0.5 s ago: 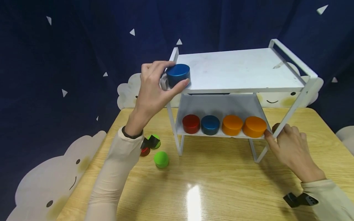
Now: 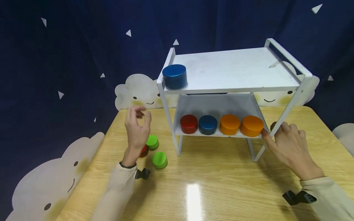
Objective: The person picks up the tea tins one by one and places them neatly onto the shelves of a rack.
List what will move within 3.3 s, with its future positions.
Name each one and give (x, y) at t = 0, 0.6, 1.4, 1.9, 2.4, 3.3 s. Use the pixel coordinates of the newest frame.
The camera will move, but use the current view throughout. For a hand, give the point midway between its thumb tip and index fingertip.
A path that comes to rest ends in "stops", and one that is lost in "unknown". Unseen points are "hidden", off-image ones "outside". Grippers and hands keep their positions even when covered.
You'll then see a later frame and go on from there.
green round tea tin: (160, 160) (161, 158) (164, 156) (173, 148) (196, 120) hidden
left hand: (150, 111) (168, 154) (170, 153) (183, 146) (208, 119) unknown

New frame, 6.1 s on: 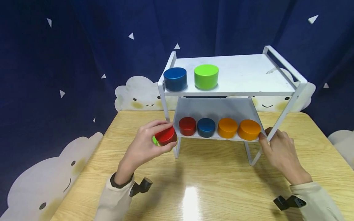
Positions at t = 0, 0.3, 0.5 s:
red round tea tin: (166, 136) (198, 125) (219, 110)
left hand: (176, 134) (211, 125) (234, 109)

